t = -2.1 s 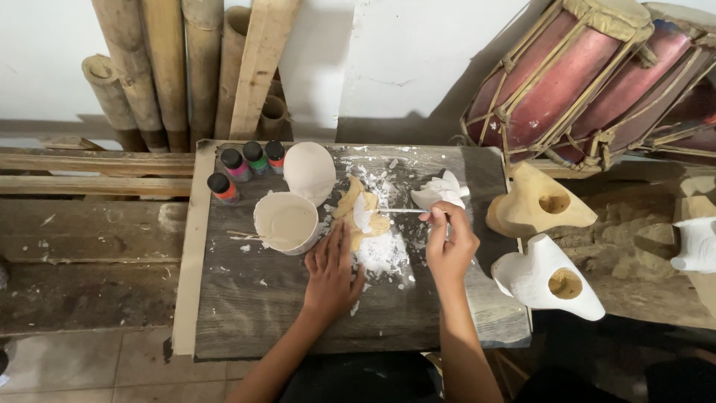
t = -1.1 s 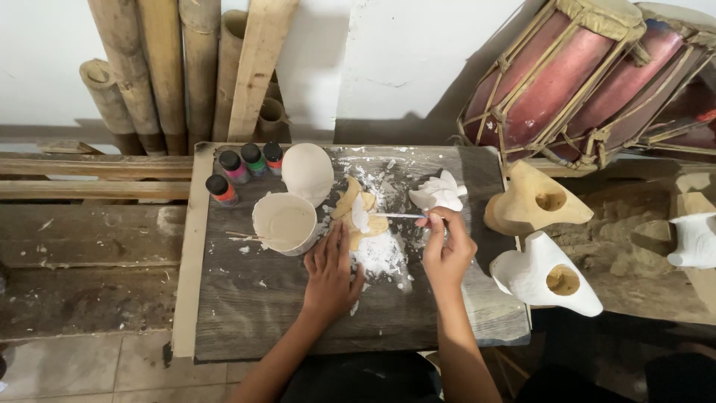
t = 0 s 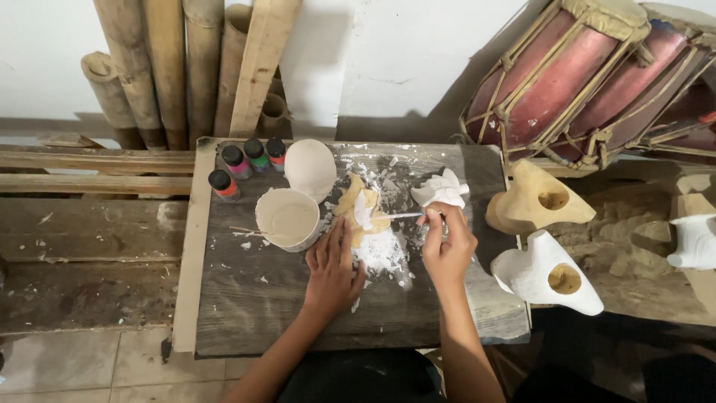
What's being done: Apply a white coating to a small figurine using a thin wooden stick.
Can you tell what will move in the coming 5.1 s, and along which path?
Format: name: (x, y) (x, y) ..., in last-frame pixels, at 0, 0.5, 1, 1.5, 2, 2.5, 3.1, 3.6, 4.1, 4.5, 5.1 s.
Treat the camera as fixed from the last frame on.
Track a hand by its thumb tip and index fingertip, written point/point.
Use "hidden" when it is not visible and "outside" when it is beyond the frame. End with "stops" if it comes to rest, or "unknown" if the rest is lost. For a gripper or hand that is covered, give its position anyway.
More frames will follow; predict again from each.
thin white-coated stick: (406, 215) (409, 217) (409, 221) (409, 223) (400, 214) (397, 207) (398, 199) (397, 200) (404, 198) (407, 194) (400, 194)
right hand: (433, 208)/(424, 213) (438, 209)/(427, 213) (432, 214)/(422, 217) (434, 215)/(425, 220) (423, 207)/(415, 211) (425, 197)/(415, 202) (425, 188)/(416, 196) (423, 189)/(414, 195) (430, 187)/(421, 193) (435, 186)/(425, 192) (423, 181)/(414, 190)

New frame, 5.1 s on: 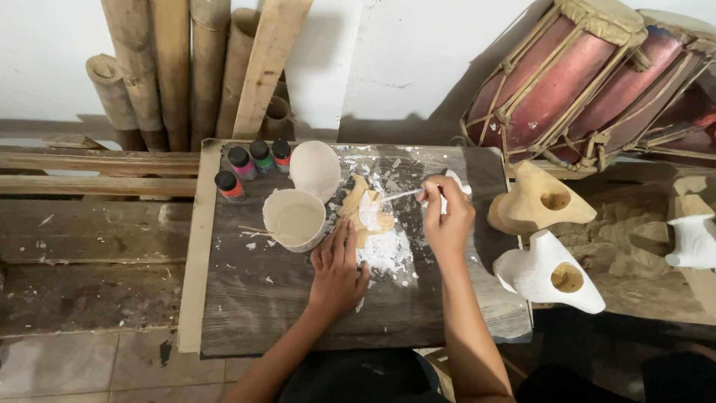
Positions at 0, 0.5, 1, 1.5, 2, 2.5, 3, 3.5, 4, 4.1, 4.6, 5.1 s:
thin white-coated stick: (406, 194) (406, 187) (403, 190) (402, 186) (404, 192) (401, 176) (406, 185) (308, 209) (313, 209) (314, 209) (408, 200) (407, 191)
small tan figurine, partly coated white: (366, 210) (366, 210) (365, 210) (365, 209) (367, 209) (367, 209) (366, 208) (365, 190) (366, 196) (360, 187) (363, 208) (364, 209)
left hand: (365, 265)/(352, 225) (363, 263)/(352, 224) (364, 264)/(351, 223) (363, 262)/(352, 223) (363, 263)/(352, 224) (366, 261)/(353, 225) (366, 265)/(351, 226) (365, 267)/(351, 261) (366, 277)/(357, 250) (362, 271)/(351, 235) (361, 267)/(349, 224) (361, 263)/(351, 223)
right hand: (429, 181)/(420, 190) (426, 174)/(418, 184) (424, 175)/(416, 184) (424, 172)/(415, 182) (422, 178)/(414, 186) (421, 167)/(412, 176) (431, 175)/(420, 183) (314, 208)/(307, 205) (307, 211)/(300, 213) (333, 206)/(324, 208) (459, 194)/(446, 197) (443, 184)/(433, 189)

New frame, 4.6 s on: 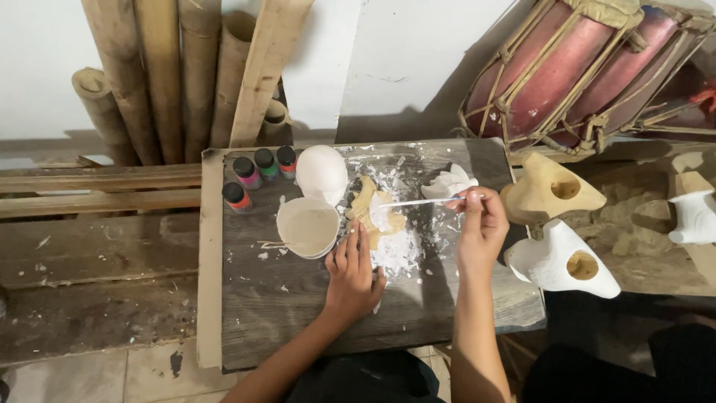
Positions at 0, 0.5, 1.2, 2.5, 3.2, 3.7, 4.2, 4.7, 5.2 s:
thin white-coated stick: (424, 201) (421, 192) (419, 184) (423, 193) (426, 185) (422, 191) (417, 179) (426, 186) (427, 188)
left hand: (379, 270)/(365, 229) (379, 265)/(366, 227) (378, 268)/(365, 229) (379, 266)/(366, 228) (378, 265)/(368, 228) (380, 267)/(368, 230) (381, 267)/(367, 228) (383, 273)/(362, 241) (378, 254)/(359, 240)
right hand: (475, 192)/(462, 195) (457, 183)/(447, 188) (455, 174)/(444, 178) (462, 180)/(449, 185) (465, 172)/(453, 177) (454, 176)/(443, 182) (447, 163)/(438, 169) (464, 169)/(452, 175) (463, 173)/(452, 179)

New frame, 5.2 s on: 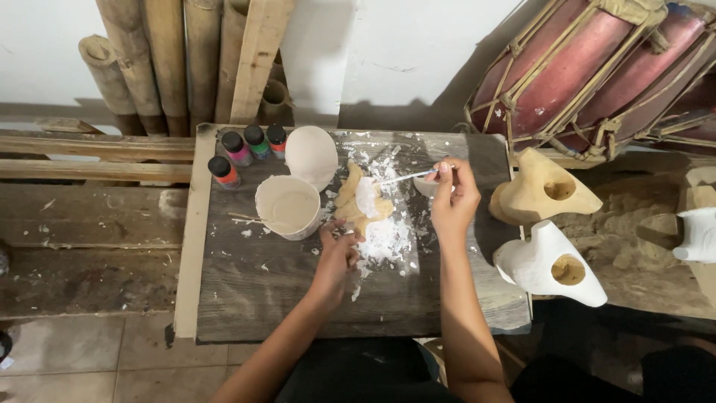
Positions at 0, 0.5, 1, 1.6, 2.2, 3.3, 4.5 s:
thin white-coated stick: (409, 176) (409, 177) (410, 178) (409, 190) (404, 211) (395, 221) (391, 219)
left hand: (358, 240)/(343, 225) (341, 243)/(337, 234) (347, 233)/(347, 226) (341, 235)/(344, 227) (352, 251)/(352, 215) (345, 249)/(354, 218) (344, 251)/(351, 219)
right hand: (447, 162)/(436, 168) (445, 164)/(435, 170) (446, 165)/(434, 170) (440, 175)/(429, 182) (433, 203)/(423, 209) (418, 219)/(409, 223) (416, 217)/(406, 223)

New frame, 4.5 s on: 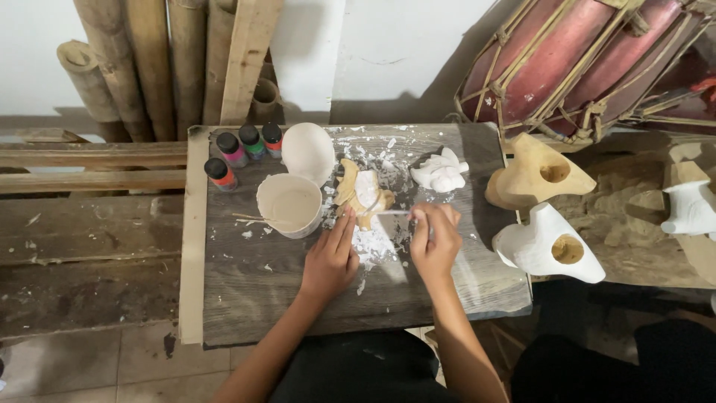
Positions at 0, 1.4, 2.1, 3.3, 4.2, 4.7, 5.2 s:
thin white-coated stick: (396, 212) (399, 162) (400, 164) (392, 211) (395, 210) stops
right hand: (420, 208)/(411, 214) (430, 150)/(420, 156) (431, 152)/(422, 157) (419, 207)/(410, 212) stops

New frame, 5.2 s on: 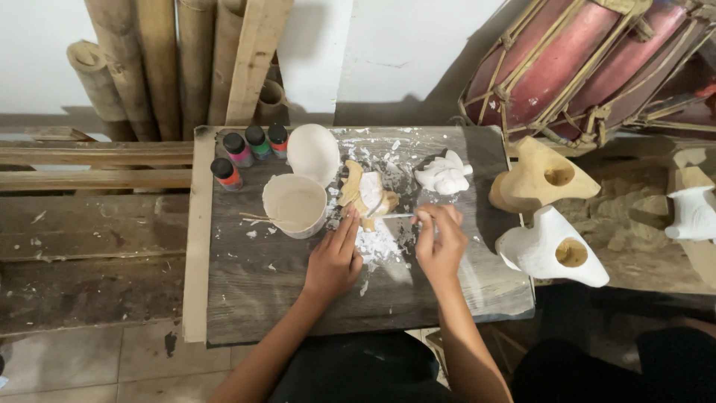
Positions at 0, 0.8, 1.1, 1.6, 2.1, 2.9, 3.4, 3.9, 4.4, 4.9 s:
thin white-coated stick: (401, 216) (407, 213) (401, 215) (399, 211) (403, 215) (407, 209) (403, 208) (408, 210) (409, 209) (413, 203)
right hand: (422, 210)/(414, 214) (434, 209)/(424, 216) (424, 205)/(413, 211) (422, 202)/(413, 209) (429, 199)/(418, 209) (431, 197)/(420, 205) (422, 198)/(413, 205) (428, 196)/(419, 203) (429, 194)/(418, 202) (441, 192)/(430, 199)

